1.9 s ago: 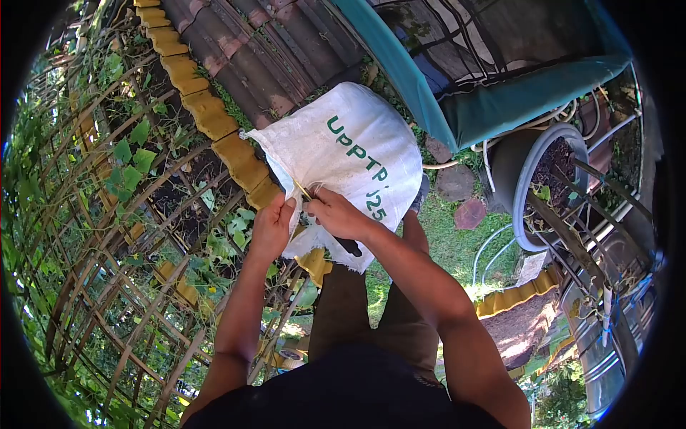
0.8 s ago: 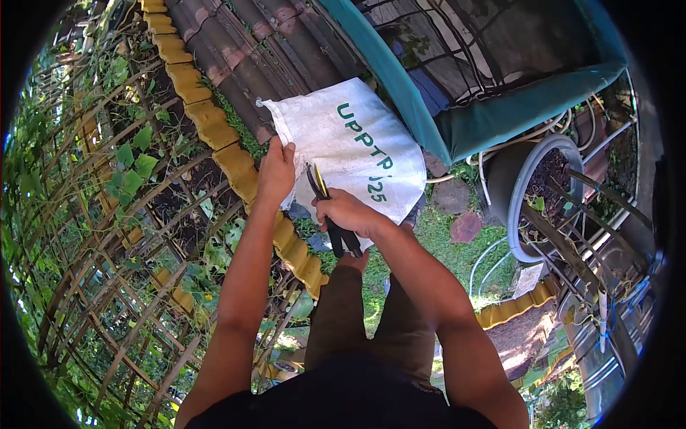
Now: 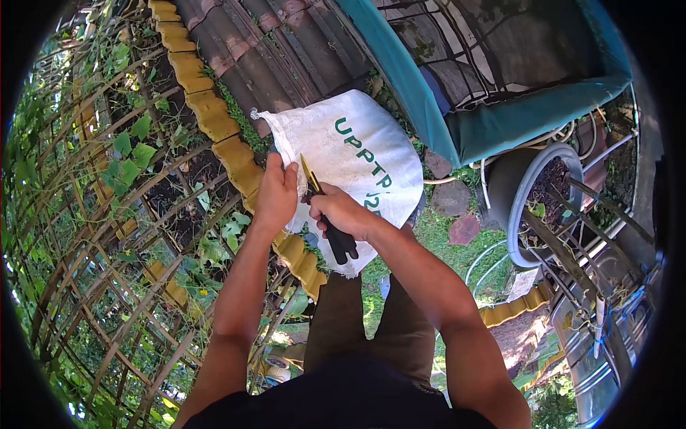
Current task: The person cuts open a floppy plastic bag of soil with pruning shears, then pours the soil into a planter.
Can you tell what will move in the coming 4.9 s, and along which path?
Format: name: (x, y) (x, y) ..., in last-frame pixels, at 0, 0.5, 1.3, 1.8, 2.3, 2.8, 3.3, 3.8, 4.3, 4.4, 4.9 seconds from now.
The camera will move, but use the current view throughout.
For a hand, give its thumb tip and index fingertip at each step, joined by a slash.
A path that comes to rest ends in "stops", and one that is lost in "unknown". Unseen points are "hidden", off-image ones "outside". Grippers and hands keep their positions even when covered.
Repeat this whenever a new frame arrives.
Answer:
white woven soil sack with green lettering: (352, 166) (351, 169) (357, 168) (364, 157) (357, 164) (358, 164) (365, 159) stops
black-handled pruning shears: (324, 207) (312, 209) (310, 195) (319, 174) (307, 177) (301, 178) (295, 183) (419, 318) (467, 320) (470, 316) (480, 255)
frayed white strip of sack: hidden hidden hidden (292, 120) (279, 139) (277, 153) (228, 252) (354, 410) (462, 277) (464, 278) (470, 233)
left hand: (293, 166)/(287, 169) (281, 180)/(279, 185) (285, 185)/(285, 190) (296, 122)/(290, 133) (276, 140)/(278, 150) (273, 155)/(277, 166) (186, 214)/(194, 211) (271, 371)/(282, 370) (459, 280)/(450, 275) (458, 277)/(446, 271) (372, 264)/(368, 257)
right hand: (311, 209)/(309, 204) (301, 212)/(295, 201) (294, 193)/(293, 183) (304, 166)/(302, 162) (293, 175)/(291, 172) (289, 172)/(285, 168) (284, 186)/(275, 172) (425, 300)/(380, 279) (451, 315)/(455, 302) (460, 311)/(462, 301) (472, 250)/(475, 243)

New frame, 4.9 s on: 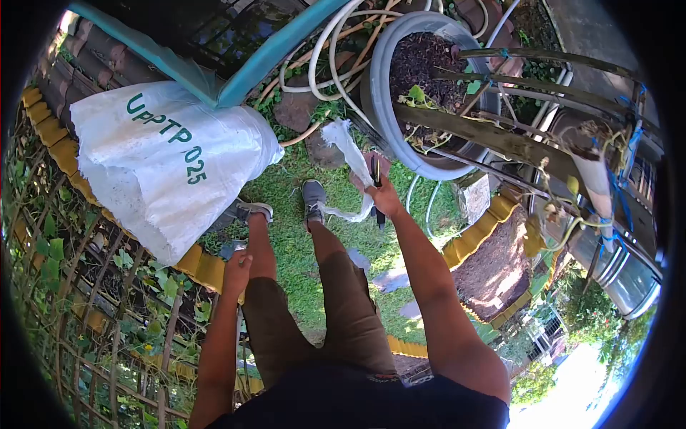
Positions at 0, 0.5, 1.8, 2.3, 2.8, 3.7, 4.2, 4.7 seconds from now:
white woven soil sack with green lettering: (169, 161) (169, 161) (169, 161) (166, 159) (168, 170) (186, 293) (221, 311) (232, 309)
black-handled pruning shears: (377, 191) (364, 139) (349, 138) stops
frayed white strip of sack: (356, 172) (346, 110) (347, 111) (348, 113) (348, 113) (348, 113) (348, 113) hidden
left hand: (249, 258)/(244, 252) (276, 251)/(275, 244) (351, 249)/(336, 213) (218, 247)/(199, 239) (194, 197)/(200, 196) (228, 314)/(240, 299) (225, 312)/(236, 298) (257, 328)/(260, 318)
right hand: (366, 190)/(371, 180) (346, 141)/(359, 133) (335, 153)/(352, 139) (228, 181)/(232, 149) (176, 138)/(189, 122) (163, 270)/(170, 261) (201, 288)/(204, 281) (224, 251)/(231, 232)

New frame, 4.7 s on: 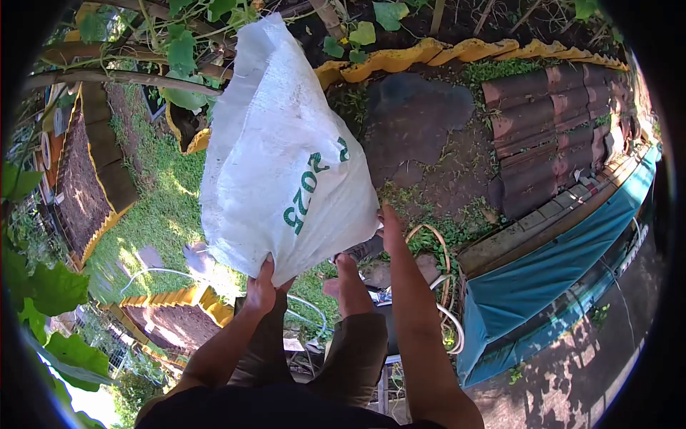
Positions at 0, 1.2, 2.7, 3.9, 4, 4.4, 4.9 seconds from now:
white woven soil sack with green lettering: (284, 166) (306, 154) (263, 204) (285, 205) (291, 195) (303, 173) (324, 180)
left hand: (272, 257)/(275, 245) (293, 212)/(286, 193) (252, 265)/(244, 239) (257, 163)/(276, 147) (262, 163)/(281, 150) (262, 154)/(279, 144) (287, 111)/(298, 105)
right hand: (379, 204)/(380, 201) (388, 231)/(384, 245) (357, 297)/(374, 269) (348, 357)/(368, 323) (350, 344)/(368, 307) (388, 328)/(403, 297) (398, 375)/(421, 338)

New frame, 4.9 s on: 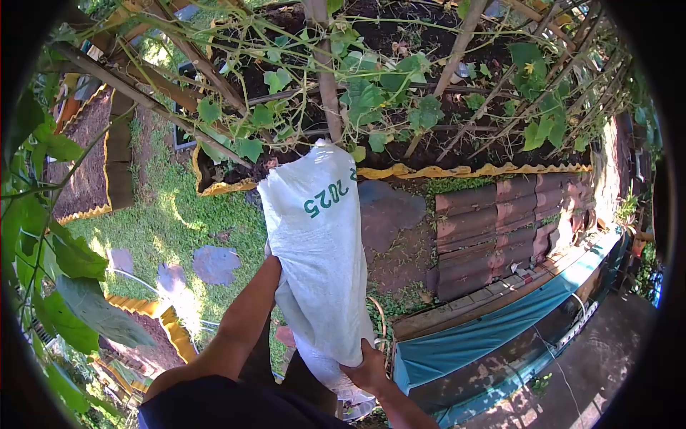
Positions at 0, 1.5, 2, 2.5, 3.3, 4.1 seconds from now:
white woven soil sack with green lettering: (319, 257) (427, 248) (485, 237) (509, 222) (503, 217) (477, 205)
left hand: (299, 207)/(304, 202) (378, 172)/(373, 157) (431, 164)/(427, 153) unknown
right hand: (338, 365)/(353, 346) (457, 321)/(471, 304) (516, 309)/(523, 292) (536, 293)/(541, 276) (530, 285)/(533, 272) (498, 260)/(499, 250)

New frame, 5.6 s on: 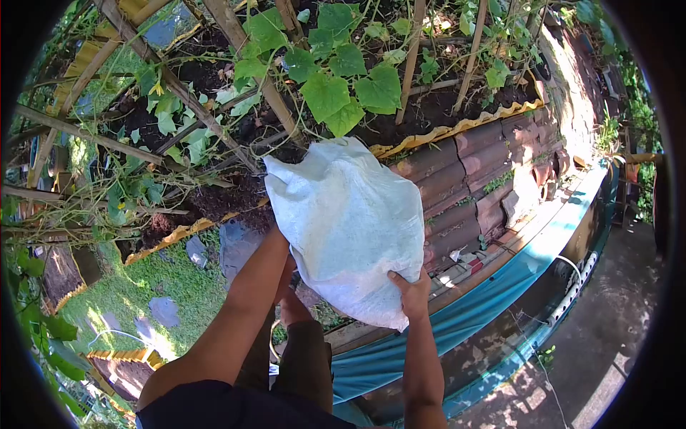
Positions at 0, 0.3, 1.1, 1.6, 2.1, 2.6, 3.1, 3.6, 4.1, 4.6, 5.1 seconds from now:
white woven soil sack with green lettering: (348, 227) (382, 225) (430, 182) (416, 187) (396, 180) (375, 184) (384, 183) (393, 166) (383, 174) (377, 180) (398, 197)
right hand: (391, 274)/(400, 260) (429, 282)/(437, 269) (497, 224)/(498, 214) (474, 196)/(469, 187) (448, 194)/(444, 190) (429, 200)/(430, 189) (431, 164)/(433, 160) (434, 165)/(445, 148) (424, 183)/(424, 174) (417, 187)/(419, 182) (446, 182)/(449, 191)

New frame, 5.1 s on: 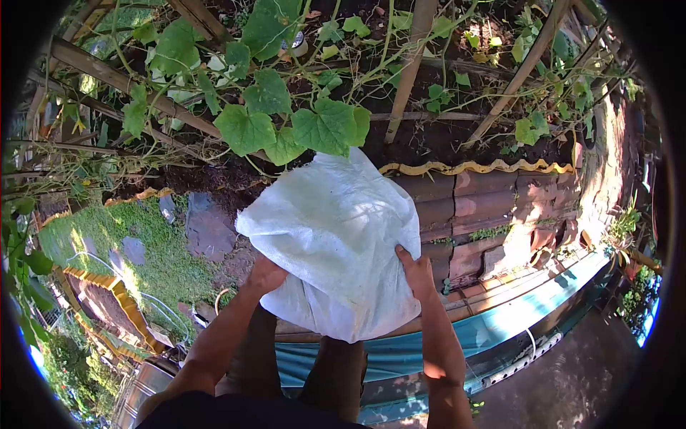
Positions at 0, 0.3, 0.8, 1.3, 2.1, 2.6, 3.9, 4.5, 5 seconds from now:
white woven soil sack with green lettering: (334, 245) (315, 252) (289, 248) (366, 252) (457, 229) (453, 221) (487, 189) (523, 197) (524, 208)
left hand: (283, 249)/(289, 231) (268, 255)/(264, 238) (236, 263)/(231, 245) (314, 257)/(302, 233) (449, 226)/(427, 202) (500, 256)/(486, 218) (401, 177)/(394, 167) (485, 173)/(462, 138) (526, 181)/(525, 175)
right hand: (398, 247)/(404, 251) (376, 238)/(381, 249) (341, 237)/(355, 238) (454, 243)/(449, 245) (513, 218)/(500, 224) (475, 213)/(456, 210) (537, 224)/(535, 218) (509, 248)/(519, 238) (492, 257)/(506, 241)

